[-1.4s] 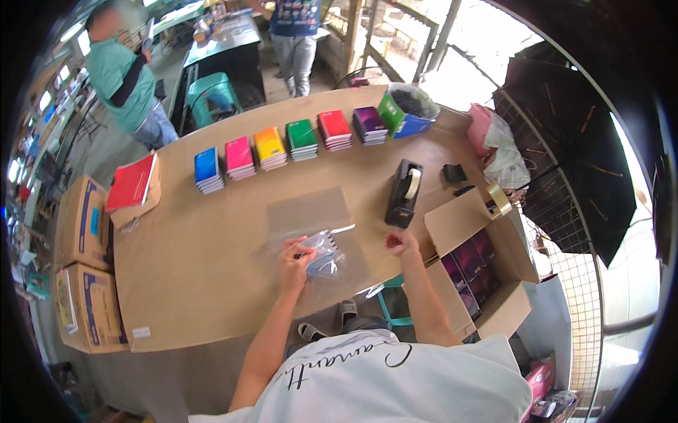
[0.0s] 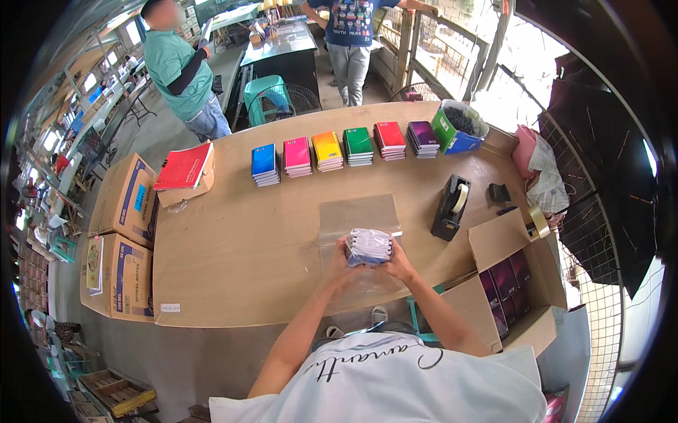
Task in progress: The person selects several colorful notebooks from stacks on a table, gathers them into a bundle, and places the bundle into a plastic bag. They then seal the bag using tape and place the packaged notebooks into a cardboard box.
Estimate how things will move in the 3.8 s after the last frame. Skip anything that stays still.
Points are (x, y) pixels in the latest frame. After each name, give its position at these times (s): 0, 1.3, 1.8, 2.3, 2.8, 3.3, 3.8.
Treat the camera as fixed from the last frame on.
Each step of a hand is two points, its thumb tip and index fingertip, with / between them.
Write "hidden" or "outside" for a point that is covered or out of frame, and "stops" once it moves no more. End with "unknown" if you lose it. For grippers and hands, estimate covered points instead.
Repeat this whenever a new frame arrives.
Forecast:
left hand: (365, 269)/(347, 232) (322, 236)/(319, 216) (357, 273)/(353, 251) (344, 269)/(364, 256) (343, 273)/(368, 259) (365, 264)/(361, 247) (372, 257)/(365, 244)
right hand: (368, 267)/(373, 234) (374, 256)/(375, 241) (370, 231)/(373, 221) (389, 230)/(382, 220) (366, 243)/(358, 241) (365, 250)/(363, 210) (370, 246)/(360, 210)

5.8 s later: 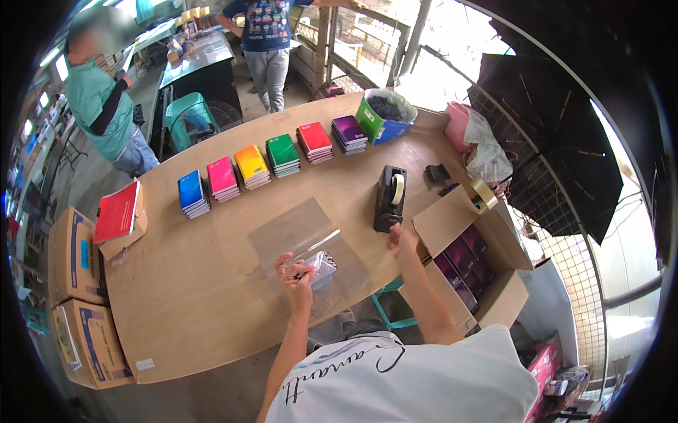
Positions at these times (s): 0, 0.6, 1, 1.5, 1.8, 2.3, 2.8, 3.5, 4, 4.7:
plastic-wrapped notebook bundle: (318, 271) (318, 270) (326, 286) (472, 281) (476, 288) hidden hidden hidden hidden hidden
blue spiral notebook: (191, 189) (191, 189) (191, 189) (191, 189) (191, 189) (191, 189) (191, 189) (191, 189) (192, 191) (223, 221)
left hand: (314, 268)/(311, 268) (312, 270)/(302, 255) (323, 295)/(318, 266) (305, 306)/(296, 280) (313, 314)/(297, 280) (326, 320)/(305, 282) (320, 330)/(313, 288) (194, 191)/(209, 180) (191, 178)/(192, 175) (215, 221)/(212, 219)
right hand: (395, 223)/(392, 229) (322, 276)/(337, 292) (348, 266)/(333, 280) (477, 290)/(483, 278) (485, 290)/(483, 280) (412, 276)/(409, 254) (377, 296)/(348, 285) (280, 207)/(266, 194) (258, 203)/(245, 190) (230, 176)/(217, 180)

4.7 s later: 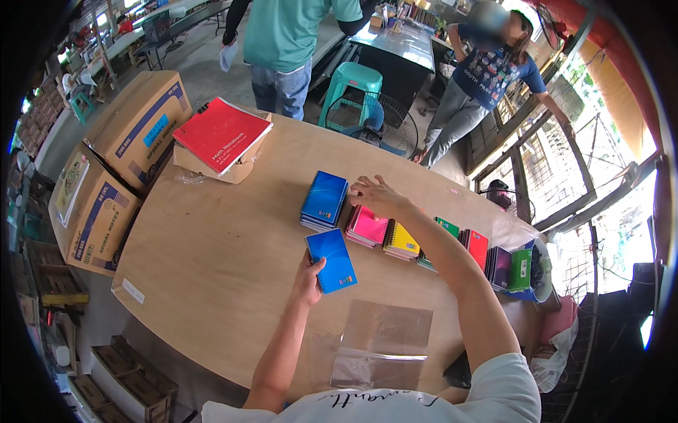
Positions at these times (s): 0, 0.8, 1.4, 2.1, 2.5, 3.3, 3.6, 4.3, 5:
blue spiral notebook: (332, 260) (353, 274) hidden hidden hidden hidden hidden hidden outside
pink spiral notebook: (369, 223) (373, 249) (372, 272) hidden hidden hidden hidden hidden hidden
yellow spiral notebook: (404, 237) (404, 237) (409, 224) (377, 282) (380, 288) (378, 274) (396, 283) hidden hidden
green spiral notebook: (446, 229) (446, 229) (446, 229) (438, 236) (421, 251) (401, 288) (422, 282) (428, 297) hidden
red spiral notebook: (476, 247) (476, 247) (476, 247) (476, 247) (476, 247) (484, 240) (415, 312) (410, 326) hidden
purple spiral notebook: (500, 268) (500, 268) (500, 268) (500, 268) (500, 268) (500, 268) (500, 268) (467, 318) hidden
left hand: (325, 257)/(319, 241) (340, 253)/(350, 240) (368, 263)/(362, 250) (376, 277)/(374, 271) (378, 277)/(384, 275) (393, 285)/(399, 286) (398, 293)/(407, 294) (406, 314)/(411, 314) outside
right hand: (373, 213)/(355, 206) (393, 246)/(396, 233) (416, 224)/(427, 221) (429, 236)/(443, 233) (443, 273)/(433, 254) (481, 256)/(484, 245) (448, 323)/(430, 318) (484, 316)/(478, 309) (433, 416)/(409, 405)

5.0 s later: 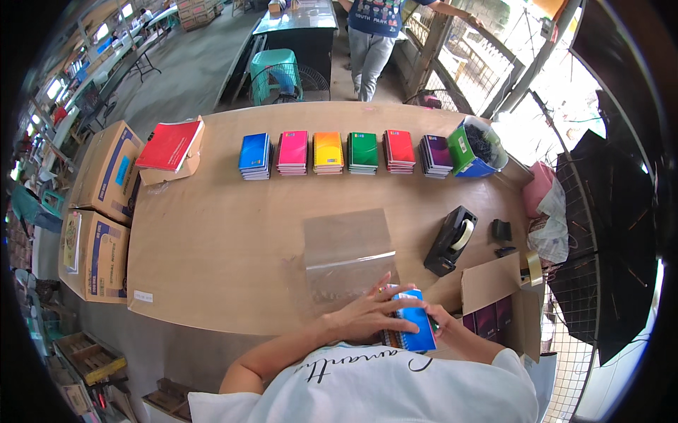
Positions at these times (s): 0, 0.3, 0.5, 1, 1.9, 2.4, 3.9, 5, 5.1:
blue spiral notebook: (414, 320) (403, 306) (373, 272) (348, 270) (358, 267) (348, 253) (344, 260) stops
left hand: (389, 335)/(418, 329) (342, 298)/(335, 262) (336, 286)/(326, 237) (349, 284)/(330, 233) (357, 276)/(338, 247) (340, 309)/(335, 290) (327, 288)/(327, 280) (364, 298)/(364, 271) (365, 298)/(365, 272)
right hand: (419, 304)/(395, 303) (410, 304)/(408, 283) (380, 281)/(395, 245) (346, 285)/(371, 230) (358, 264)/(371, 242) (330, 251)/(341, 234) (376, 286)/(375, 282) (334, 233)/(349, 238) (338, 230)/(349, 232)

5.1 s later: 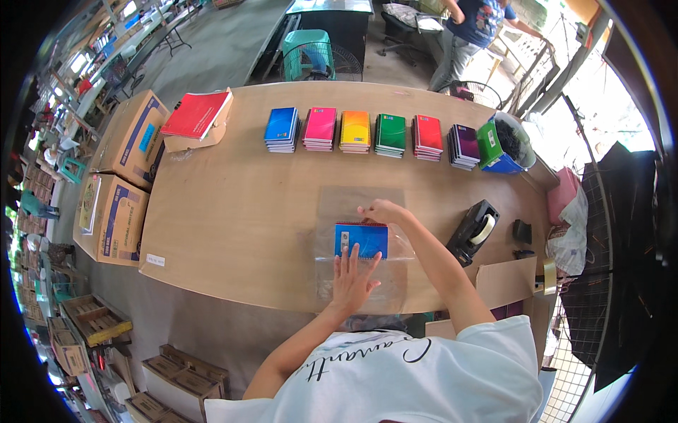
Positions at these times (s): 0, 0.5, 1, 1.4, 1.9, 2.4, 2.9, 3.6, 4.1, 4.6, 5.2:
left hand: (377, 283)/(380, 255) (377, 282)/(381, 254) (376, 281)/(380, 254) (377, 275)/(373, 246) (376, 274)/(369, 247) (375, 274)/(370, 248) (373, 272)/(369, 244) (365, 263)/(361, 239) (365, 257)/(355, 232) (375, 254)/(362, 232) (318, 219)/(315, 203)
right hand: (358, 210)/(369, 214) (372, 196)/(370, 190) (372, 197)/(373, 192) (371, 199)/(370, 197) (368, 191)/(365, 189) (368, 199)/(367, 194) (362, 204)/(357, 202) (365, 243)/(358, 239) (364, 243)/(362, 241) (368, 248)/(363, 242) (365, 262)/(369, 239)

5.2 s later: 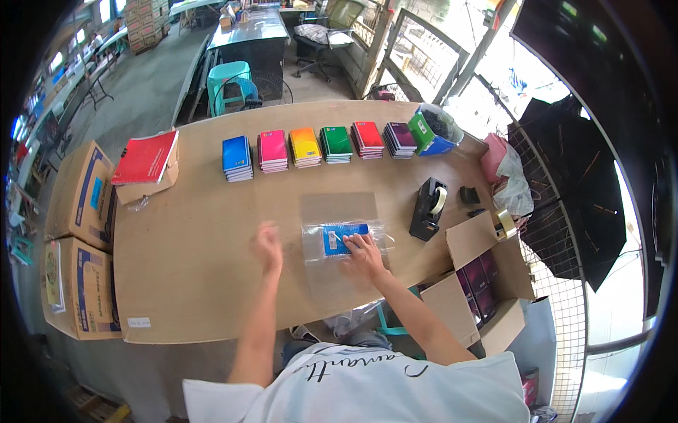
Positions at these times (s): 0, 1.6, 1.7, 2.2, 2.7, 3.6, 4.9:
blue spiral notebook: (345, 239) (345, 239) (346, 239) (345, 241) (344, 240) (356, 265) (361, 264)
clear plastic sheet: (345, 242) (345, 241) (346, 241) (344, 244) (343, 239) (352, 258) (358, 258)
left hand: (293, 233)/(287, 219) (338, 259)/(340, 244) (340, 258)/(342, 244) (305, 253)/(291, 239) (359, 260)/(329, 242) (324, 272)/(356, 258) (366, 271)/(362, 253)
right hand: (348, 259)/(345, 238) (361, 235)/(379, 211) (352, 242)/(378, 212) (354, 249)/(378, 220) (346, 251)/(346, 216) (366, 247)/(365, 244) (354, 246)/(356, 197)

